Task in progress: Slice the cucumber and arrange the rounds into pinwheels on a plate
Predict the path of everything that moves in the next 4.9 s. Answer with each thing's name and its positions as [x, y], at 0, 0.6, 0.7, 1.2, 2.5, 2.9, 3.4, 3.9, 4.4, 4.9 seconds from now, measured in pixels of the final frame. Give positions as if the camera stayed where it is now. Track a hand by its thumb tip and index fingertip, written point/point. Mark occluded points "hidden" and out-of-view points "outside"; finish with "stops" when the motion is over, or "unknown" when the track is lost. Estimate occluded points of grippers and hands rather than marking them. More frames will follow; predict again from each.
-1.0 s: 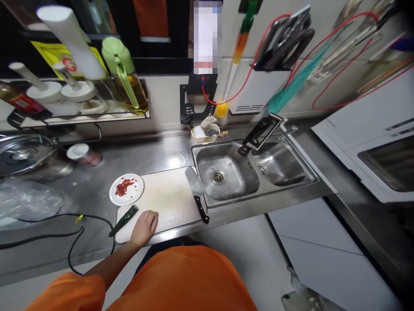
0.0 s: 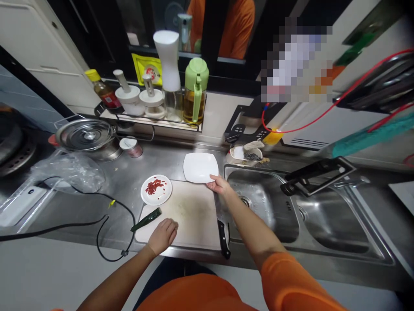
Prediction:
black-handled kitchen knife: [221, 225] [221, 225] [221, 225] [221, 225] [220, 211] [215, 212] [196, 215] [198, 206] [200, 208] [200, 213]
dark green cucumber: [147, 219] [147, 219] [147, 219] [147, 219] [147, 221] [177, 219] [182, 214] stops
left hand: [176, 230]/[179, 228] [176, 229]/[178, 227] [176, 229]/[178, 227] [176, 229]/[178, 227] [155, 219]/[154, 211] [184, 217]/[184, 210] [187, 213]/[189, 206] [189, 214]/[192, 207] [188, 215]/[192, 210] [188, 215]/[191, 211]
right hand: [209, 176]/[210, 170] [203, 176]/[207, 171] [203, 176]/[206, 172] [206, 177]/[209, 180] [218, 227]/[219, 220] [217, 232]/[217, 220] [199, 227]/[198, 222] [207, 225]/[200, 216] [208, 229]/[201, 219] [210, 237]/[202, 226]

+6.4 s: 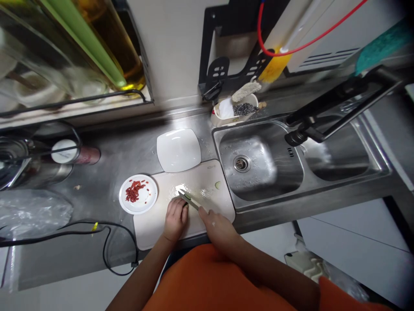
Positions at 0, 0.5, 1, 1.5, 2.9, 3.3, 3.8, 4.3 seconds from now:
right hand: [211, 218]/[203, 213] [206, 214]/[199, 208] [206, 211]/[198, 205] [216, 224]/[206, 215] [211, 219]/[203, 212] [208, 216]/[201, 210] [203, 211]/[198, 208] [215, 223]/[205, 214]

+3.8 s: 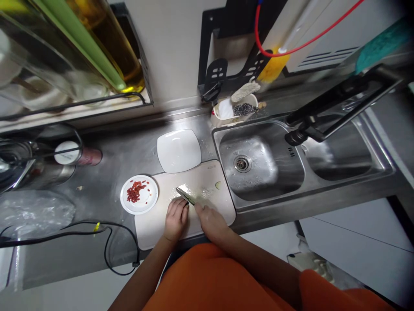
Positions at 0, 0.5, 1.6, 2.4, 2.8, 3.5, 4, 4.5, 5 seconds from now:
black-handled kitchen knife: [191, 200] [197, 206] [198, 206] [194, 203] [191, 200] [197, 206] [197, 208] [196, 207] [194, 203]
right hand: [204, 211]/[198, 209] [216, 224]/[206, 215] [216, 225]/[206, 218] [209, 218]/[202, 212] [205, 213]/[199, 211] [214, 222]/[204, 213] [216, 227]/[207, 220] [214, 223]/[205, 218] [209, 218]/[202, 214]

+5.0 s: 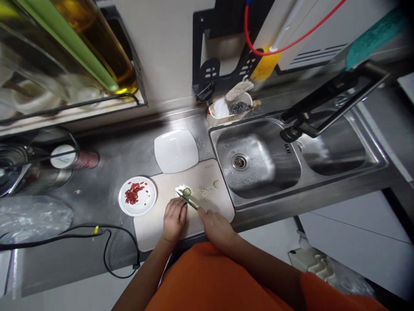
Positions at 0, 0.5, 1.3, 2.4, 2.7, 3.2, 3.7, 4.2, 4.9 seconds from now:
right hand: [208, 217]/[201, 213] [202, 211]/[196, 207] [211, 219]/[203, 210] [209, 220]/[202, 214] [207, 218]/[200, 212] [202, 210]/[196, 209] [210, 213]/[202, 205] [211, 222]/[203, 214] [209, 219]/[202, 213]

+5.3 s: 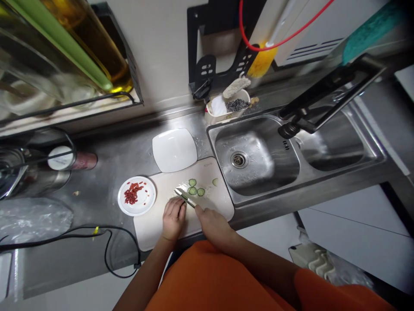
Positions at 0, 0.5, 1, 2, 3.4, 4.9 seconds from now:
right hand: [205, 215]/[199, 211] [200, 209]/[194, 208] [206, 212]/[199, 206] [209, 219]/[202, 213] [200, 208]/[194, 206] [208, 220]/[201, 215]

